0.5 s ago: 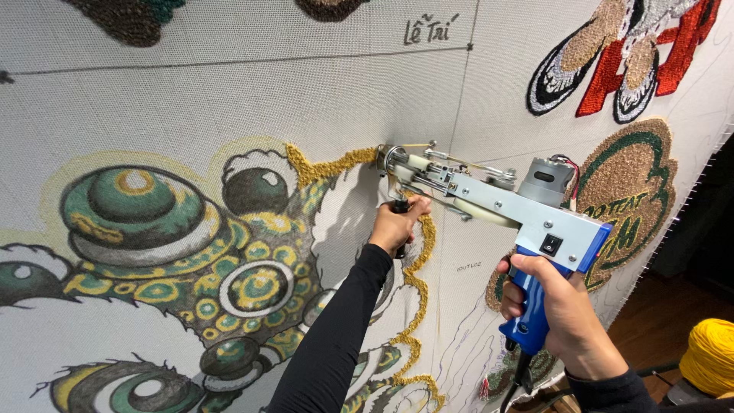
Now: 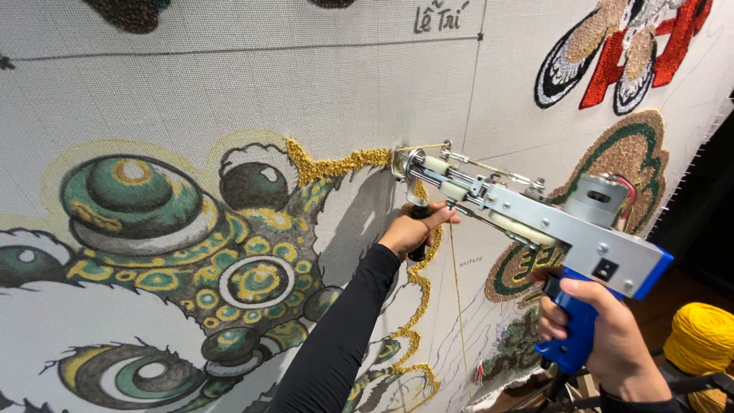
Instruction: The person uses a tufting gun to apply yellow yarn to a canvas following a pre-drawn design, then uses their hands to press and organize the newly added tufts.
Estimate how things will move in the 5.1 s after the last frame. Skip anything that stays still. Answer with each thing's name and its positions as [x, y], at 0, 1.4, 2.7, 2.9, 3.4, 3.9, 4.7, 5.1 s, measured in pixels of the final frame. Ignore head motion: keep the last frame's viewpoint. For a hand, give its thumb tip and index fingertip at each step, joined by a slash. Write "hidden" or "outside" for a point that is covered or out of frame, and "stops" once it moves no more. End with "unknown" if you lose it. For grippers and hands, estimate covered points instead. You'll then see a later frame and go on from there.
silver and blue tufting gun: [546, 220] [538, 224] [535, 216] [562, 228] [550, 226] [539, 222] [507, 204] [514, 198]
left hand: [447, 213]/[448, 207] [439, 215]/[441, 215] [444, 206]/[438, 203] [461, 218]/[460, 221] [454, 224]/[452, 220] [450, 222]/[448, 217] [421, 196]/[420, 195] [427, 189]/[428, 192]
right hand: [571, 287]/[536, 288] [548, 283]/[519, 282] [549, 274]/[527, 261] [586, 286]/[558, 279] [577, 287]/[541, 283] [563, 280]/[531, 278] [507, 250]/[506, 257] [517, 248]/[507, 252]

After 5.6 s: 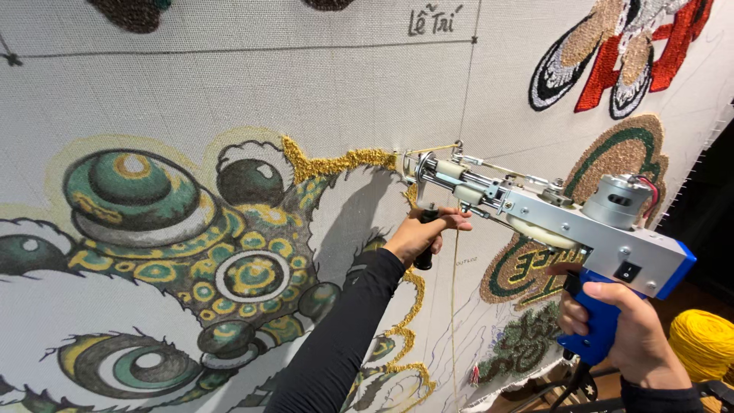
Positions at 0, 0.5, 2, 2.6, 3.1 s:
silver and blue tufting gun: [562, 225] [567, 228] [515, 208] [533, 214] [558, 247]
left hand: [457, 213]/[462, 214] [464, 228]/[470, 224] [430, 201]/[429, 205] [444, 205]/[440, 196] [463, 248]/[468, 244]
right hand: [591, 284]/[552, 273] [599, 291]/[564, 284] [519, 260]/[509, 263] [550, 270]/[519, 267] [618, 278]/[575, 272]

